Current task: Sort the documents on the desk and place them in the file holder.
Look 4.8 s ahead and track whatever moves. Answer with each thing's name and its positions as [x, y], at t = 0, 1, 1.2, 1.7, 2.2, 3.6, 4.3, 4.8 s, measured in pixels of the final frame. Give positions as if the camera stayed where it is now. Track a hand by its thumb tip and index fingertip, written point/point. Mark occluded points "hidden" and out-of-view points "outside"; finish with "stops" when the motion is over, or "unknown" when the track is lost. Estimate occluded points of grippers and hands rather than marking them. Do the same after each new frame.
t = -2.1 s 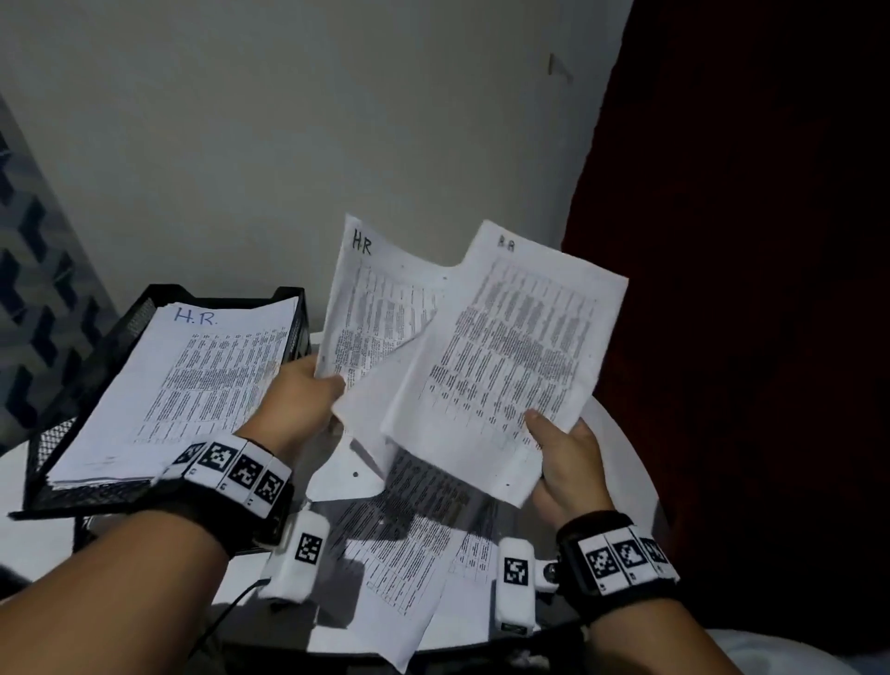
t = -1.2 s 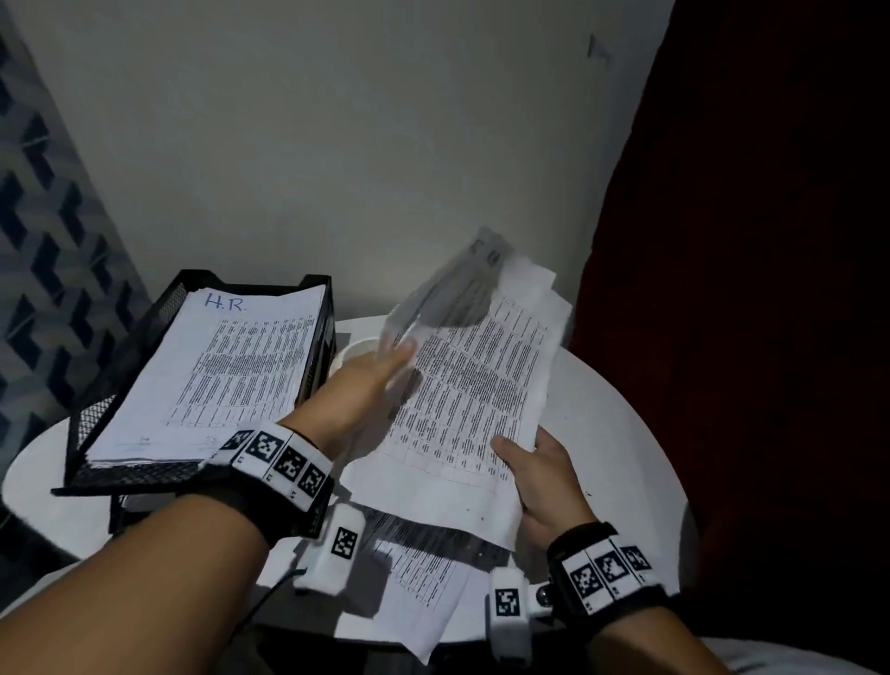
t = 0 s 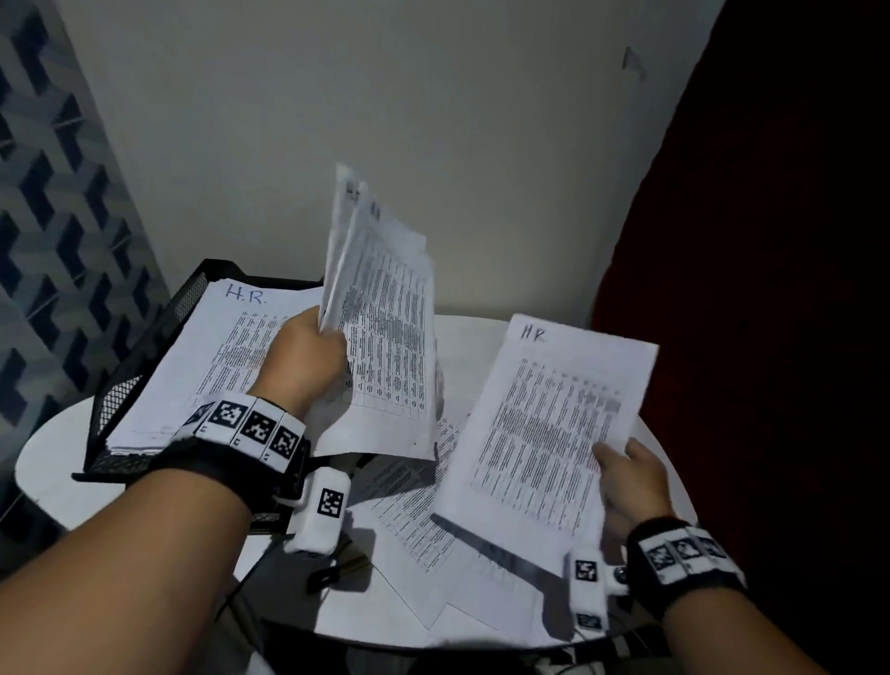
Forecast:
bunch of printed sheets marked H.R.: [341, 264] [405, 302] [359, 273] [334, 259] [372, 270] [370, 276] [439, 303] [460, 333]
printed sheet marked H.R.: [547, 438] [426, 359] [407, 346] [374, 335] [403, 358] hidden hidden hidden
printed sheet with thin ADMIN label: [414, 522] [414, 522] [461, 495] [454, 491] [590, 403] [411, 353] hidden hidden
printed sheet with bold ADMIN label: [498, 592] [498, 592] [498, 592] [498, 592] [498, 592] [511, 474] [524, 383] [588, 386]
left hand: [334, 330]/[346, 332] [368, 351]/[384, 348] [355, 343]/[362, 344] [333, 334]/[339, 336] [358, 347]/[362, 345] [348, 353]/[362, 355] [441, 346]/[458, 372] [488, 409]/[490, 403]
right hand: [595, 450]/[589, 442] [496, 491]/[534, 488] [449, 511]/[521, 492] [480, 532]/[530, 488] [615, 457]/[609, 435] [555, 514]/[555, 506] [561, 438]/[559, 421] [580, 449]/[585, 440]

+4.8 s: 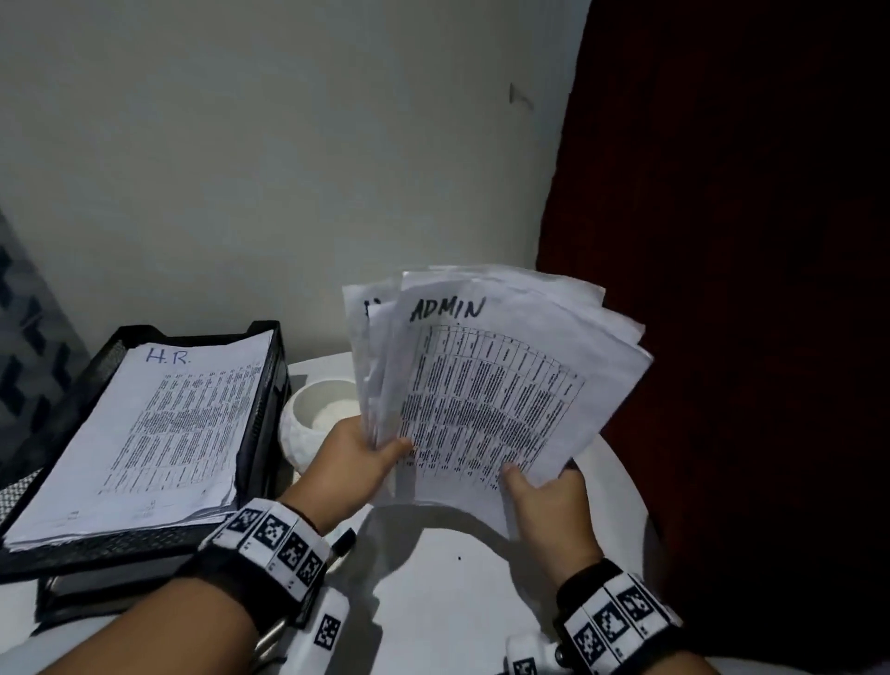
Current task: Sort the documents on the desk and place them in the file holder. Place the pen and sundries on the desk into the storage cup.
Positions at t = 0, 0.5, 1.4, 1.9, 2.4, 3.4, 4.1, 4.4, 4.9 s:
bunch of printed sheets marked H.R.: [373, 369] [469, 475] hidden hidden outside [171, 569] hidden hidden hidden
printed sheet with bold ADMIN label: [494, 404] [477, 477] hidden hidden outside [166, 576] hidden hidden hidden
white faceted cup: [320, 422] [320, 422] [320, 422] [320, 422] [320, 422] [320, 422] [320, 422] [320, 422] [344, 426]
left hand: [408, 439]/[410, 433] [407, 509]/[417, 473] unknown
right hand: [503, 465]/[507, 455] [498, 506]/[496, 485] [602, 415]/[603, 399] unknown

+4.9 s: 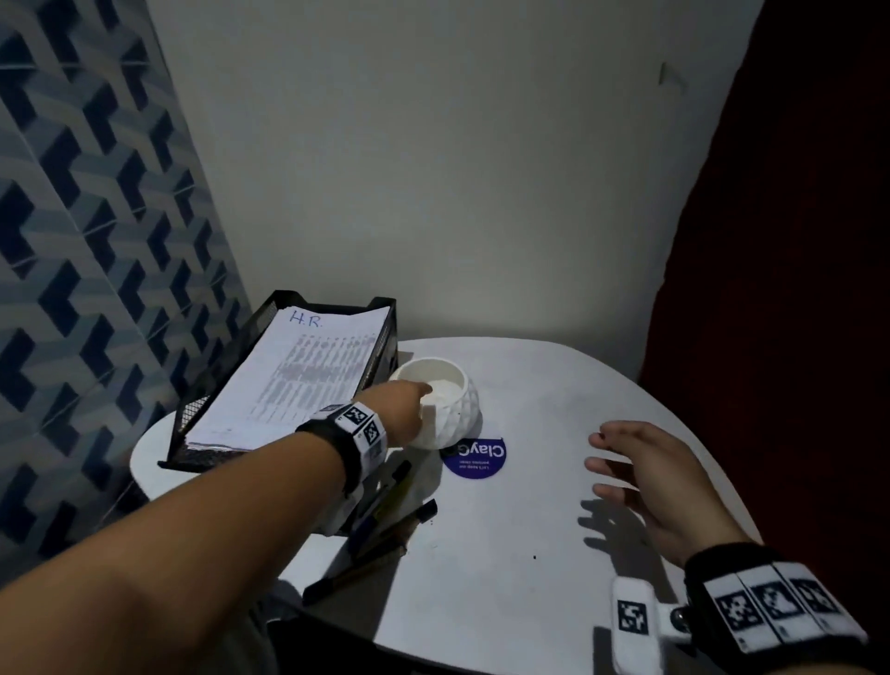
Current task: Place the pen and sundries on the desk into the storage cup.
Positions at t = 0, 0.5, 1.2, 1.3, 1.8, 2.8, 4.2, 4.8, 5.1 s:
white faceted cup: [439, 402] [468, 418] [549, 464] [548, 468] [529, 468] [488, 493] [495, 499] [518, 471] [509, 479]
gold marker with black cap: [399, 530] [399, 530] [399, 530] [399, 530] [432, 525] [521, 455] stops
yellow pen with blue cap: [381, 509] [381, 509] [381, 509] [381, 509] [381, 509] hidden [473, 431] hidden hidden
white marker with black cap: [382, 494] [382, 494] [382, 494] [382, 494] [382, 494] hidden [485, 413] [533, 472] [533, 472]
left hand: [417, 416]/[428, 385] [446, 446]/[451, 426] [409, 521]/[421, 502] [404, 540]/[407, 516] [404, 551]/[412, 525] [461, 401]/[478, 390] [494, 408]/[491, 394] [438, 455]/[435, 435] [440, 519]/[437, 504]
right hand: [609, 434]/[598, 429] [537, 473]/[543, 421] [549, 531]/[577, 503] [548, 533]/[576, 505] [535, 528]/[561, 500] [499, 558]/[522, 518] [500, 552]/[524, 513] [528, 532]/[557, 501] [522, 541]/[549, 508]

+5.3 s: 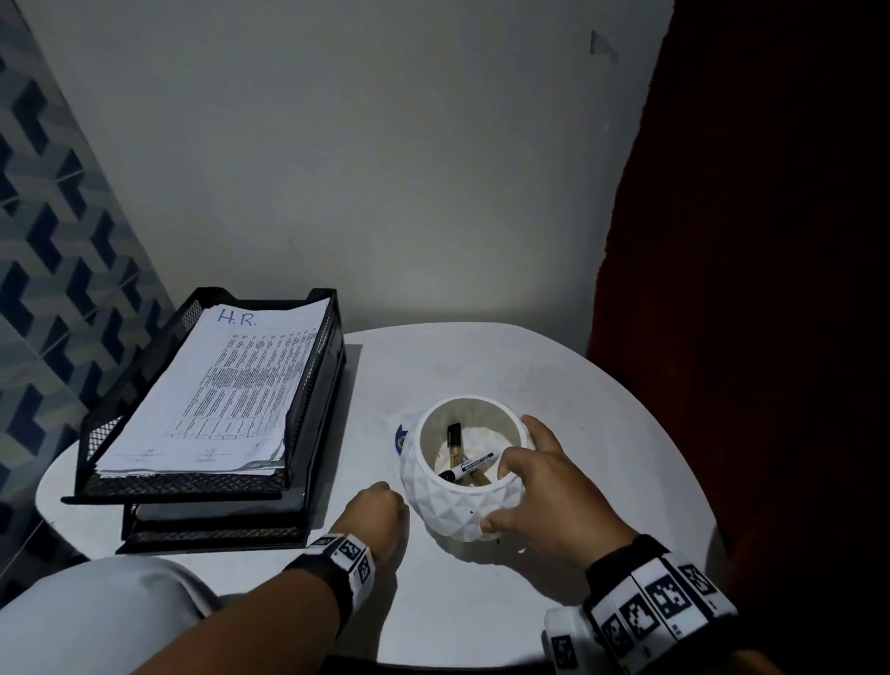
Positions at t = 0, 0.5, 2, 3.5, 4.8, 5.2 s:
white faceted cup: [464, 468] [473, 473] [487, 463] [478, 476] stops
left hand: [399, 503]/[394, 505] [397, 484]/[397, 499] [415, 518]/[397, 508] [403, 406]/[409, 398] [391, 528]/[386, 542] [378, 518]/[375, 529]
right hand: [480, 530]/[506, 491] [488, 538]/[514, 499] [499, 518]/[524, 483] [492, 537]/[514, 494] [487, 546]/[513, 502] [496, 545]/[520, 504]

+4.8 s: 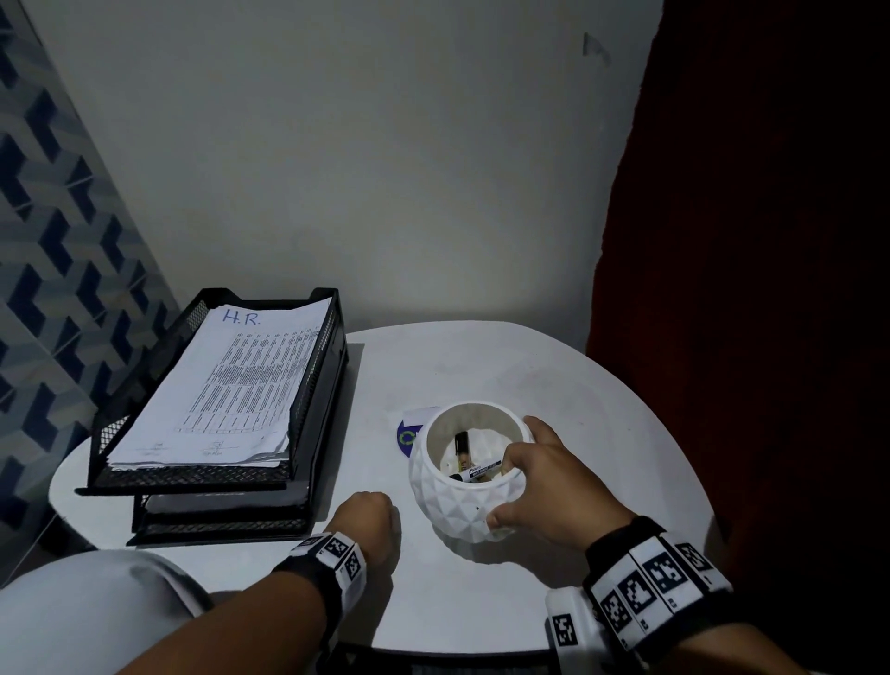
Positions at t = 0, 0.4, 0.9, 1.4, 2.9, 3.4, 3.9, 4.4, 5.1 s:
left hand: [393, 520]/[388, 533] [380, 510]/[377, 520] [413, 403]/[426, 403] [382, 517]/[387, 498] [388, 514]/[369, 530] [417, 414]/[419, 411] [379, 509]/[381, 515] [374, 528]/[377, 535] [415, 409]/[432, 402]

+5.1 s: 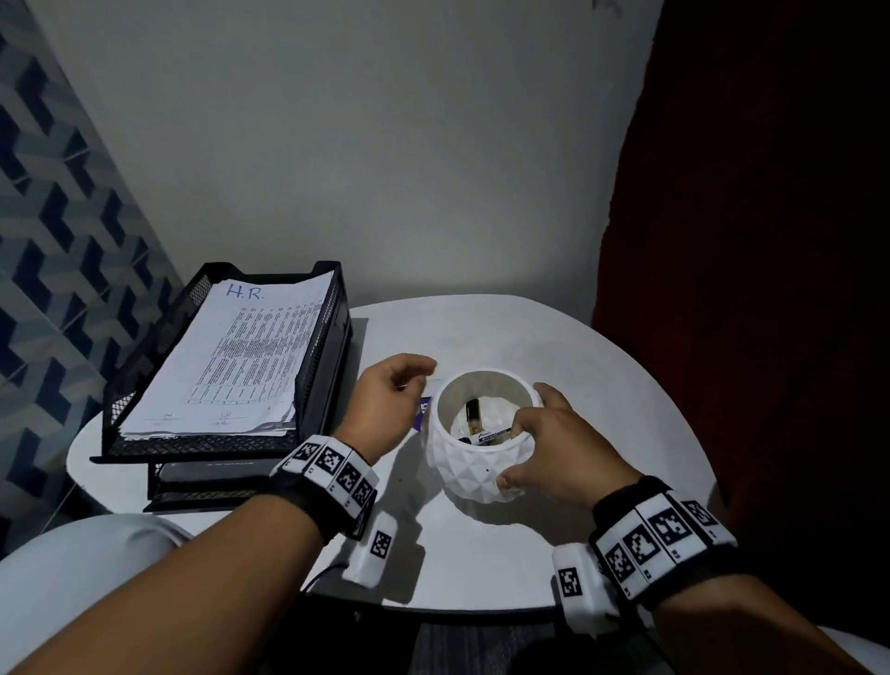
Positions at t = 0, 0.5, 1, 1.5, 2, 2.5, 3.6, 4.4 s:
white faceted cup: [484, 434] [485, 436] [484, 441] [484, 435] [497, 412] [493, 362] [390, 352] [379, 334]
left hand: [418, 378]/[435, 371] [404, 497]/[416, 494] [402, 491]/[405, 483] [403, 415]/[407, 421] [451, 376]/[473, 370] [467, 409]/[468, 376] [424, 376]/[417, 357] [353, 340]/[357, 336]
right hand: [495, 490]/[516, 453] [500, 491]/[519, 452] [497, 497]/[519, 460] [500, 486]/[517, 450] [499, 468]/[521, 434] [513, 410]/[511, 374] [509, 433]/[510, 413] [551, 347]/[539, 335]

